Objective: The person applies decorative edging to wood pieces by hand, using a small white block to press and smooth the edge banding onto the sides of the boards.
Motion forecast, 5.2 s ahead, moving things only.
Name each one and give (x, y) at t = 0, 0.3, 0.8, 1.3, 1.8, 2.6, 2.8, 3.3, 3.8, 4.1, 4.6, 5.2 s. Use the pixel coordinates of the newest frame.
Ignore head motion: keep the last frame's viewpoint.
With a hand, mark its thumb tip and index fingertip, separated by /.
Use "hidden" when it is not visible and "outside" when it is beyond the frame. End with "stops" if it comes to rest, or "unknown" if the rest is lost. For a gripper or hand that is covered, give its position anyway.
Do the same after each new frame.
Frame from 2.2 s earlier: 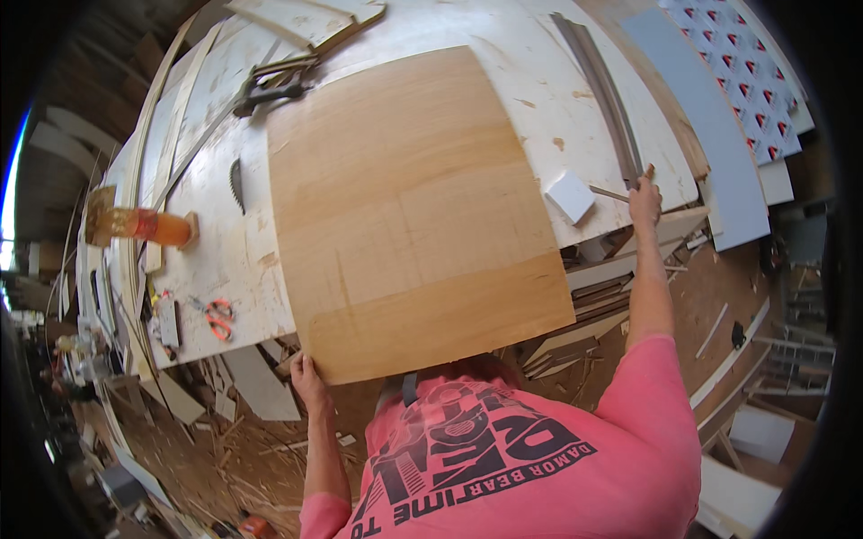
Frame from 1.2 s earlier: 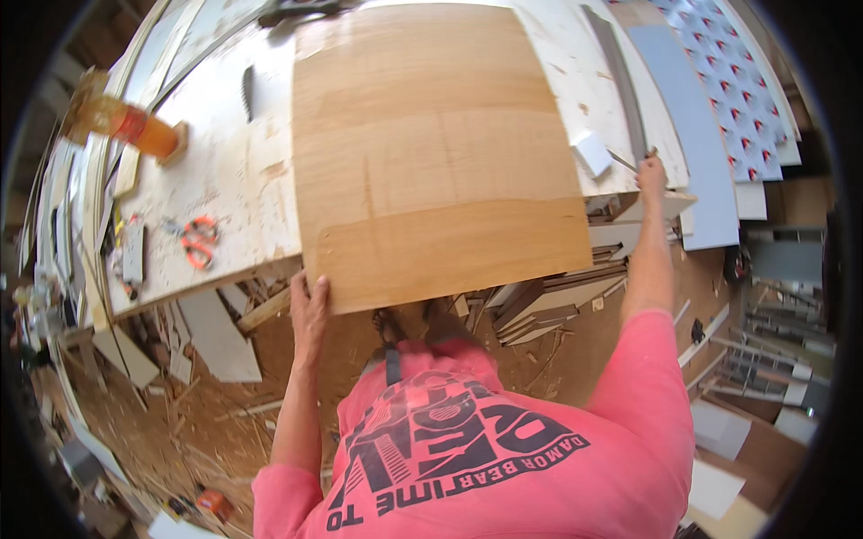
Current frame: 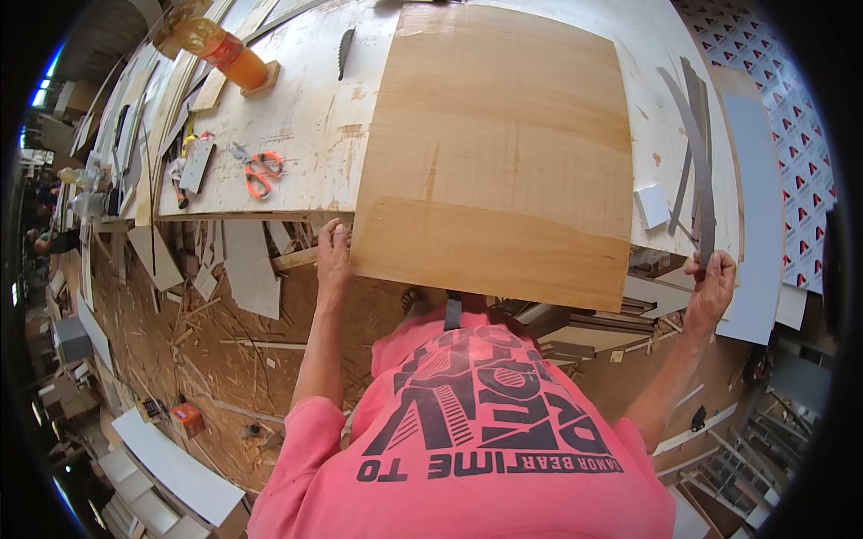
plywood board: (502, 148) (502, 148) (502, 148) (502, 148) (510, 144) (519, 157) (523, 154) (516, 159) (539, 167) (544, 173) (518, 176) (504, 133)
gray edge banding strip: (701, 162) (470, 268) (483, 282) (445, 245) (511, 172) (421, 199) (419, 194) (429, 206) (468, 226) (465, 245) (467, 311) (501, 249)
left hand: (337, 227)/(338, 221) (321, 233)/(341, 228) (332, 241)/(341, 238) (263, 162)/(277, 146) (371, 233)/(369, 222) (446, 265)/(447, 273) (440, 237)/(442, 246) (441, 232)/(445, 237) (475, 269)/(483, 273) (427, 170)/(433, 168) (397, 257)/(404, 247) (422, 223)/(432, 223)
right hand: (715, 258)/(710, 253) (637, 303)/(634, 307) (635, 295)/(634, 292) (602, 327)/(598, 324) (574, 316)/(571, 309) (490, 340)/(488, 332) (481, 340)/(479, 333) (512, 337)/(518, 339) (568, 365)/(570, 357) (574, 376)/(577, 368) (627, 367)/(627, 360) (631, 245)/(634, 251)

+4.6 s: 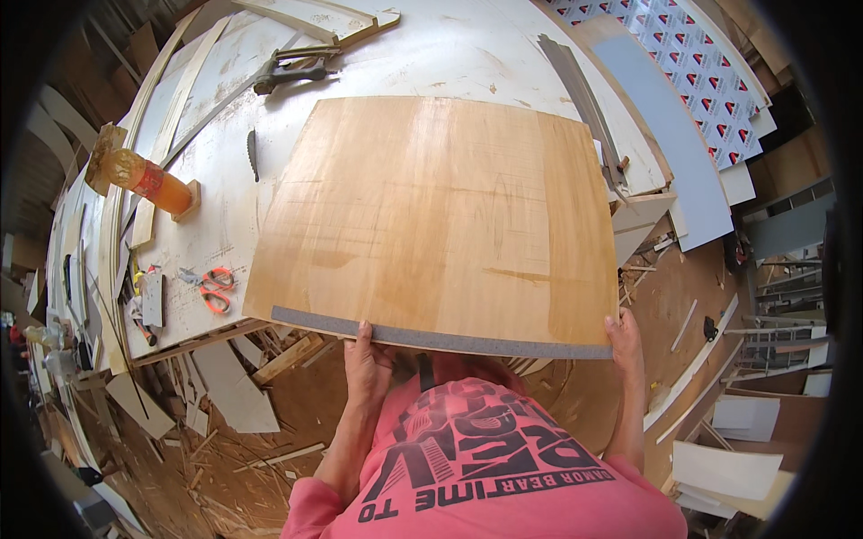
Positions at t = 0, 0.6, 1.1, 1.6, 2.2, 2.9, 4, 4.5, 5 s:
plywood board: (438, 209) (412, 177) (409, 185) (404, 175) stops
gray edge banding strip: (445, 341) (443, 282) (446, 284) (445, 278) (444, 271) (451, 272) (449, 262) stops
gray edge banding strip: hidden hidden hidden hidden hidden hidden (546, 97) (509, 243) (408, 283)
left hand: (364, 320)/(366, 310) (373, 285)/(381, 281) (373, 287)/(381, 281) (315, 300)/(325, 299) (303, 297)/(312, 297) (292, 301)/(303, 301) (393, 391)/(399, 395) (404, 394)/(407, 395) (405, 392)/(412, 393)
right hand: (609, 316)/(606, 311) (561, 218)/(567, 222) (575, 243)/(574, 236) (578, 245)/(579, 235) (572, 232)/(579, 221) (580, 231)/(588, 224) (621, 217)/(612, 208) (573, 207)/(566, 210) (573, 193)/(564, 192)

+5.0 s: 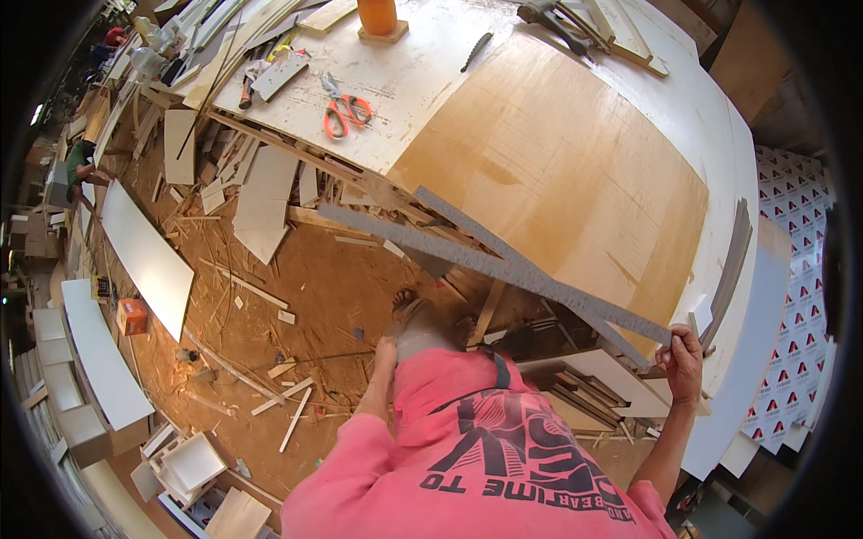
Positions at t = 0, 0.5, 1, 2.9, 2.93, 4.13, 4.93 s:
gray edge banding strip: (499, 268) (544, 257) (537, 271) (538, 276) (537, 275) (524, 283) (520, 283)
left hand: (395, 339)/(398, 344) (398, 332)/(398, 329) (391, 331)/(393, 331) (463, 232)/(469, 202) (463, 233)/(470, 203) (462, 245)/(474, 215) (478, 250)/(495, 216)
right hand: (675, 336)/(670, 329) (664, 351)/(657, 348) (660, 360)/(654, 355) (648, 352)/(650, 347) (648, 351)/(650, 347) (642, 361)/(646, 362) (689, 349)/(697, 348)

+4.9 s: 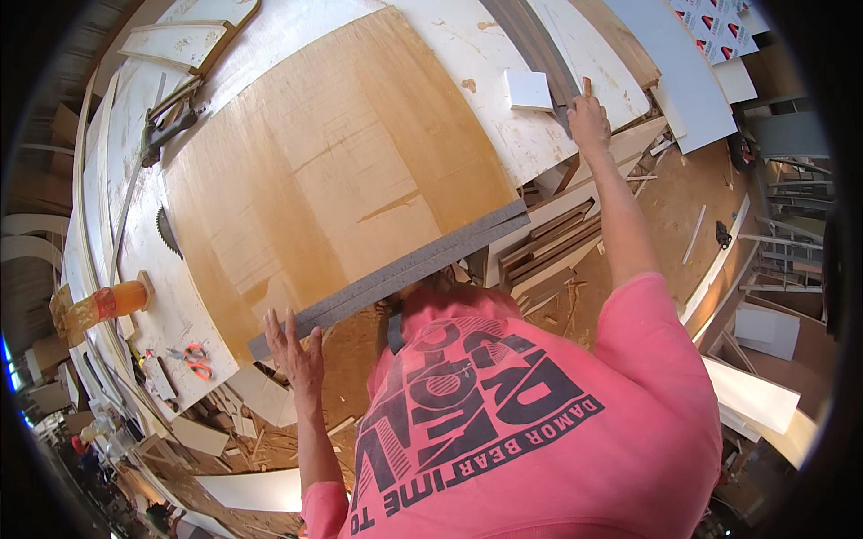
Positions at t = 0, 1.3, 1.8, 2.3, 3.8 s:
gray edge banding strip: hidden (365, 240) (373, 251) (373, 255) (385, 255)
left hand: (317, 329)/(292, 308) (310, 311)/(294, 300) (297, 302)/(282, 292) (299, 312)/(285, 305) (290, 318)/(277, 310)
right hand: (571, 111)/(577, 100) (505, 200)/(497, 191) (522, 188)/(515, 183) (523, 200)/(517, 193) (521, 196)/(522, 180)

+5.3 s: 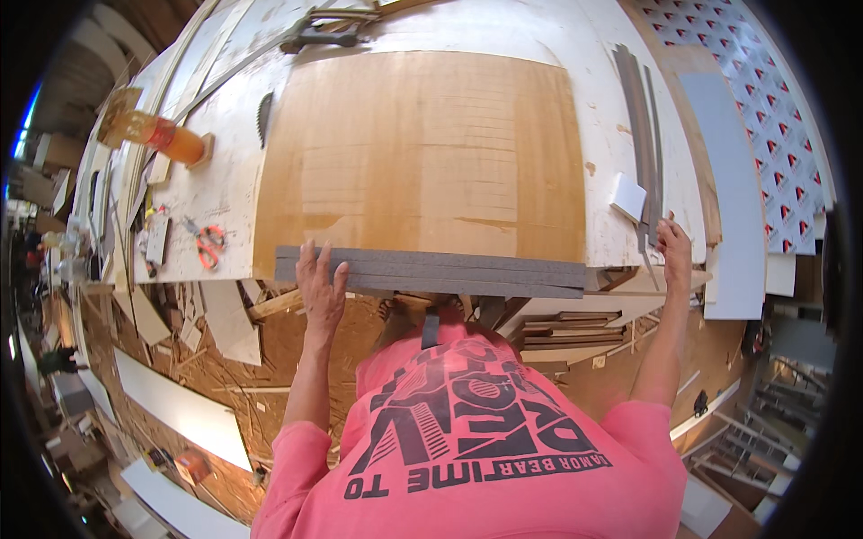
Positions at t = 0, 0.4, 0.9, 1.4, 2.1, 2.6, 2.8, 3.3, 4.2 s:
gray edge banding strip: hidden (424, 140) (428, 226) (428, 239) (437, 251) stops
left hand: (345, 266)/(327, 244) (333, 259)/(314, 242) (329, 229)/(319, 209) (330, 247)/(319, 231) (321, 250)/(313, 235) (317, 250)/(308, 234) (314, 249)/(300, 228) (310, 260)/(294, 240) (327, 245)/(310, 226)
right hand: (659, 224)/(655, 221) (562, 273)/(560, 253) (583, 272)/(576, 252) (589, 260)/(583, 247) (583, 261)/(581, 251) (590, 256)/(595, 243) (638, 230)/(644, 222) (640, 217)/(644, 216) (670, 234)/(663, 224)

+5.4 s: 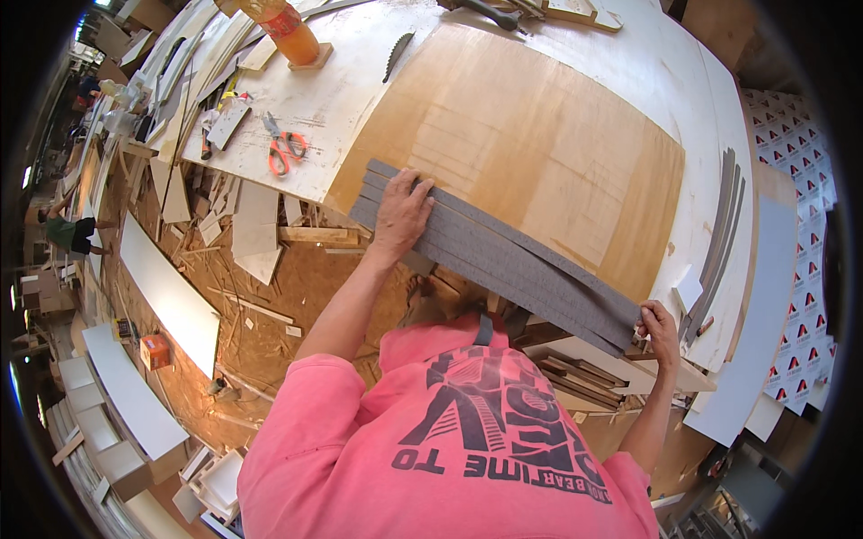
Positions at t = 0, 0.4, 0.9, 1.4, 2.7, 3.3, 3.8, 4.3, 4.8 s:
gray edge banding strip: hidden hidden hidden hidden (754, 239) (514, 211) (512, 221) (528, 230) (529, 230)
left hand: (430, 199)/(429, 180) (420, 201)/(420, 184) (415, 198)/(417, 183) (413, 197)/(414, 181) (425, 198)/(423, 182) (427, 198)/(420, 175) (426, 197)/(421, 174) (415, 195)/(414, 172) (414, 193)/(413, 171)
right hand: (645, 308)/(639, 308) (638, 307)/(638, 310) (633, 306)/(636, 304) (686, 309)/(692, 308) (731, 330)/(732, 320) (649, 299)/(643, 300) (652, 298)/(647, 299) (638, 294)/(638, 292) (631, 296)/(642, 290)

